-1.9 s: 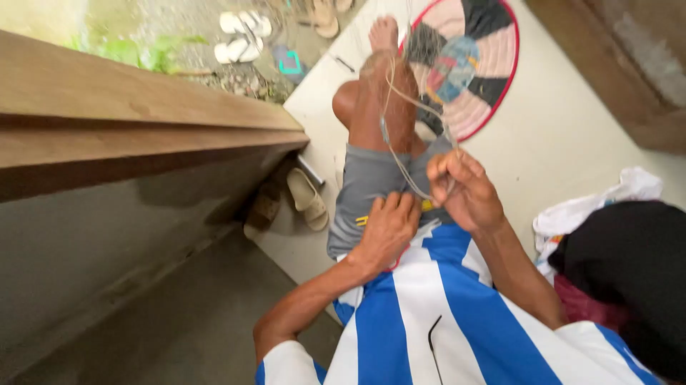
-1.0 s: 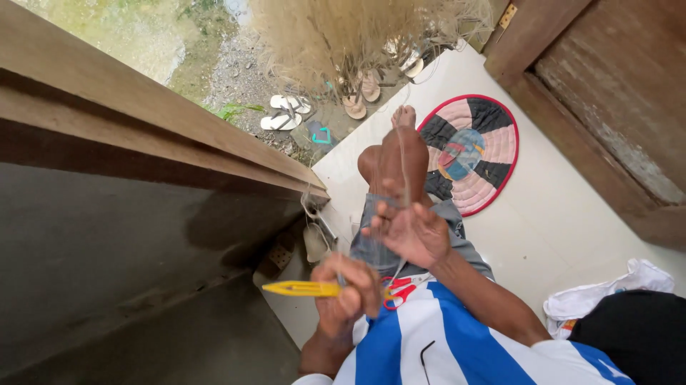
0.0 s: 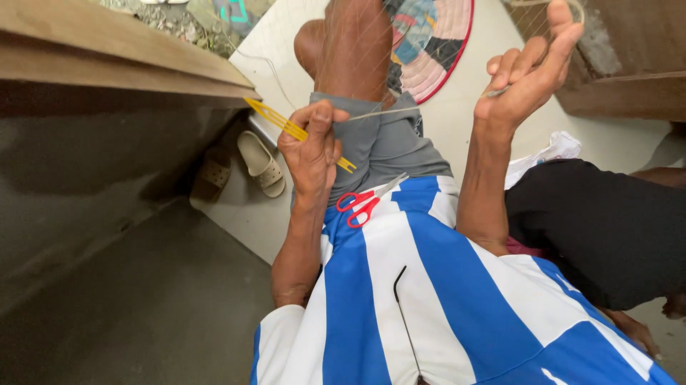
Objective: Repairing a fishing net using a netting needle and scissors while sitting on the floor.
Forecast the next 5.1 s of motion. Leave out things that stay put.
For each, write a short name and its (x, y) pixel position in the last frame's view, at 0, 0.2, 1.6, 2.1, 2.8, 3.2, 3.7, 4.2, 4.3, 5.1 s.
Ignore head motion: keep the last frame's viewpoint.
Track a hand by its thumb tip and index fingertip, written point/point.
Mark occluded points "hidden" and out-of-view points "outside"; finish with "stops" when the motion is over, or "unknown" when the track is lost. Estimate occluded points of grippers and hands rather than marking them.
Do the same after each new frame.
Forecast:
yellow netting needle: (300, 135) (291, 125) (259, 118) (245, 118) (254, 126) (252, 143) (268, 153) (271, 179) (273, 184) (259, 148)
fishing net with weighted cord: (386, 91) (381, 95) (367, 95) (351, 104) (339, 103) (349, 107) (351, 118) (344, 131) (343, 131) (347, 118)
left hand: (320, 113)/(327, 107) (315, 104)/(319, 102) (274, 103)/(264, 102) (262, 103)/(252, 102) (274, 113)/(264, 113) (270, 133)/(261, 135) (295, 144)/(290, 142) (306, 175)/(295, 170) (311, 181)/(298, 176) (290, 133)/(280, 134)
right hand: (582, 41)/(557, 3) (561, 39)/(526, 14) (492, 72)/(473, 85) (404, 137)/(401, 71) (382, 133)/(402, 47) (416, 108)/(414, 47) (490, 71)/(463, 17) (398, 74)/(379, 30) (391, 86)/(370, 35) (442, 87)/(429, 75)

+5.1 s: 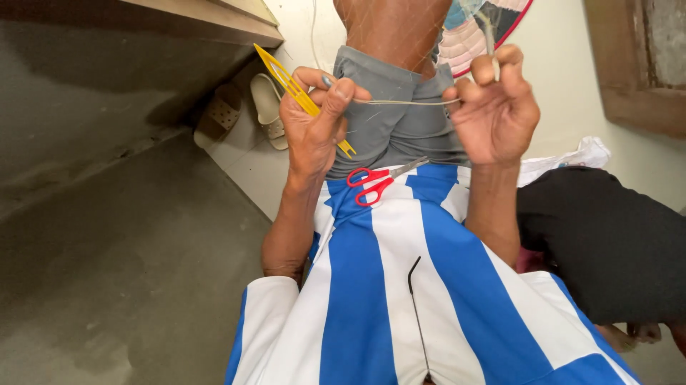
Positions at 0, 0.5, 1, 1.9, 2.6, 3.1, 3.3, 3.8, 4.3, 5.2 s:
yellow netting needle: (304, 102) (314, 109) (304, 106) (242, 166) (203, 136) (278, 139) (246, 97) (284, 105) (296, 97) (285, 61)
fishing net with weighted cord: (405, 88) (383, 80) (410, 81) (356, 95) (250, 115) (352, 73) (363, 85) (369, 78) (375, 64) (365, 53)
left hand: (343, 92)/(330, 91) (353, 98)/(339, 71) (346, 96)/(339, 103) (282, 145)/(260, 114) (219, 98)/(193, 77) (340, 108)/(327, 95) (303, 81)/(293, 66) (333, 95)/(320, 72) (343, 89)/(333, 65) (329, 57)/(320, 29)
right hand: (515, 73)/(506, 55) (413, 94)/(397, 102) (486, 97)/(461, 71) (411, 71)/(393, 60) (272, 101)/(267, 98) (366, 155)/(347, 111) (347, 163)/(354, 68) (374, 140)/(380, 67) (379, 130)/(365, 81) (380, 101)/(381, 83)

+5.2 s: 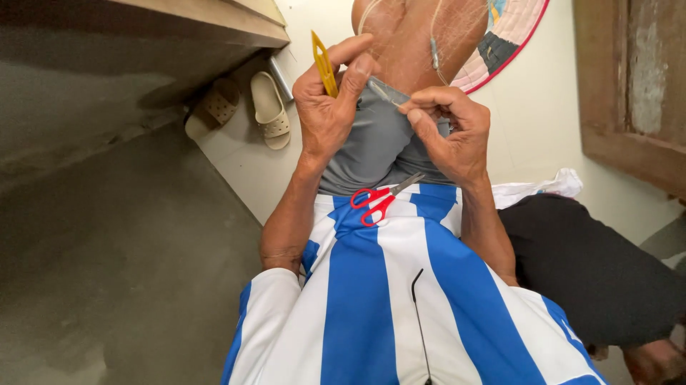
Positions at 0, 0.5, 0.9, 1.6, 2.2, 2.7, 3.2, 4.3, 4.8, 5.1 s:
yellow netting needle: (325, 68) (357, 145) (324, 106) (305, 91) (382, 138) (345, 137) (328, 135) (358, 104) (302, 145) (297, 154)
fishing net with weighted cord: (405, 70) (429, 65) (438, 62) (437, 70) (440, 65) (444, 71) (439, 74) (417, 95) (381, 102) (370, 100)
left hand: (371, 70)/(366, 41) (374, 149)/(400, 149) (333, 100)/(357, 99) (311, 83)/(337, 75) (393, 144)/(392, 115) (377, 138)/(380, 132) (363, 136)/(365, 133) (406, 124)/(423, 95) (361, 130)/(360, 125) (362, 136)/(356, 132)
right hand: (409, 118)/(414, 100) (405, 119)/(393, 111) (415, 152)/(395, 123) (395, 138)/(395, 135) (397, 138)/(397, 125) (407, 132)/(411, 126) (397, 133)/(403, 128) (402, 203)/(405, 199) (396, 163)/(398, 158) (378, 160)/(381, 154)

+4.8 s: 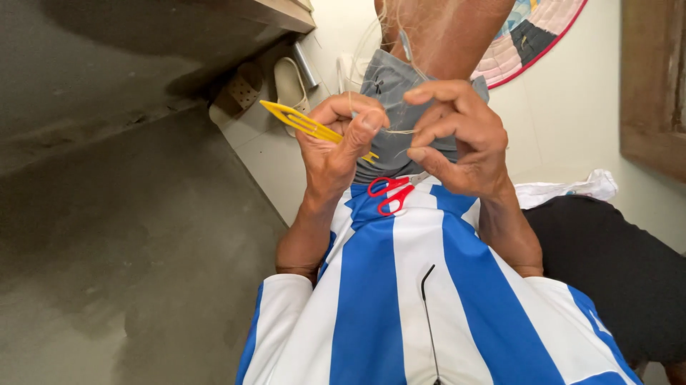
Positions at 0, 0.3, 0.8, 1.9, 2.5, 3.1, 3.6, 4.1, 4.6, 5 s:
yellow netting needle: (315, 128) (310, 138) (306, 136) (327, 115) (330, 108) (331, 111) (382, 149) (376, 142) (398, 146) (413, 133)
fishing net with weighted cord: (399, 86) (388, 83) (390, 90) (392, 90) (395, 100) (396, 102) (407, 92) (408, 89) (410, 93) (410, 66)
left hand: (376, 115)/(376, 110) (377, 121)/(371, 117) (343, 112)/(347, 111) (385, 117)/(379, 112) (388, 118)/(380, 111) (386, 123)/(369, 79) (387, 154)/(382, 137) (399, 142)/(388, 128) (401, 145)/(398, 135) (448, 138)/(447, 119)
right hand: (412, 150)/(414, 146) (393, 147)/(396, 141) (398, 138)/(402, 133) (406, 144)/(415, 138) (439, 169)/(443, 160) (429, 174)/(433, 165) (436, 167)/(441, 159) (444, 166)/(447, 158) (438, 178)/(443, 167) (424, 152)/(420, 154)

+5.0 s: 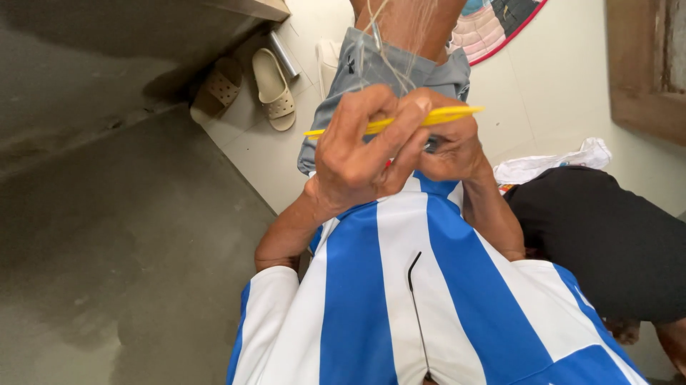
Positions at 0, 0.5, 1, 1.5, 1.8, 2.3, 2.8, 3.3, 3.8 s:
yellow netting needle: (391, 123) (477, 152) (403, 167) (397, 158) (405, 122) (441, 152) (458, 187) (456, 212) (466, 216)
fishing net with weighted cord: (388, 53) (397, 38) (405, 42) (405, 43) (410, 42) (405, 41) (403, 54) (404, 56) (398, 57)
left hand: (427, 127)/(425, 106) (497, 182)/(510, 189) (381, 157)/(385, 144) (401, 142)/(406, 123) (411, 120)/(411, 97) (462, 182)/(467, 188) (482, 239)/(474, 238) (486, 246)/(494, 246) (492, 244)/(499, 237)
right hand: (407, 142)/(403, 145) (395, 114)/(404, 111) (405, 120)/(410, 113) (417, 114)/(417, 113) (423, 110)/(424, 110) (421, 111)/(423, 112) (427, 112)/(424, 111) (423, 119)/(422, 116) (417, 126)/(418, 124)

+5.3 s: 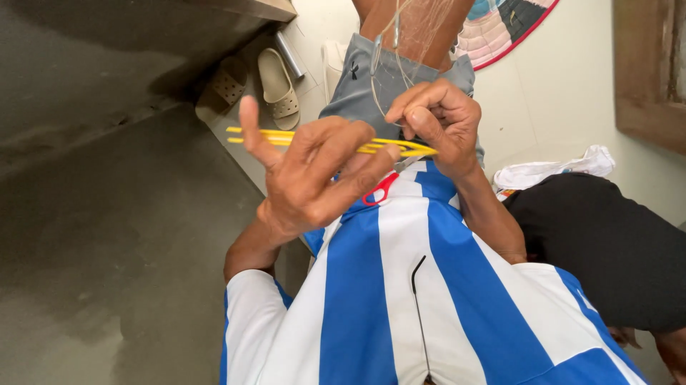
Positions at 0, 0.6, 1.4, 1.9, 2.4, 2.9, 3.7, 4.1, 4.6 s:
yellow netting needle: (332, 142) (306, 141) (375, 131) (383, 115) (392, 89) (447, 203) (482, 218) (456, 191) (372, 132)
fishing net with weighted cord: (399, 62) (402, 70) (395, 60) (396, 50) (398, 33) (391, 45) (387, 71) (380, 71) (396, 68)
left hand: (383, 137)/(399, 145) (342, 113)/(363, 125) (392, 132)/(403, 123) (419, 123)/(429, 107) (405, 116)/(417, 107) (489, 237)/(497, 247) (485, 250)/(502, 237) (451, 235)/(477, 228) (398, 127)/(404, 107)
right hand: (414, 116)/(415, 117) (427, 112)/(425, 113) (421, 127)/(413, 127) (417, 99)/(402, 116) (402, 90)/(405, 88) (423, 85)/(420, 85) (395, 133)/(416, 113) (396, 123)/(423, 105) (424, 117)/(437, 81)

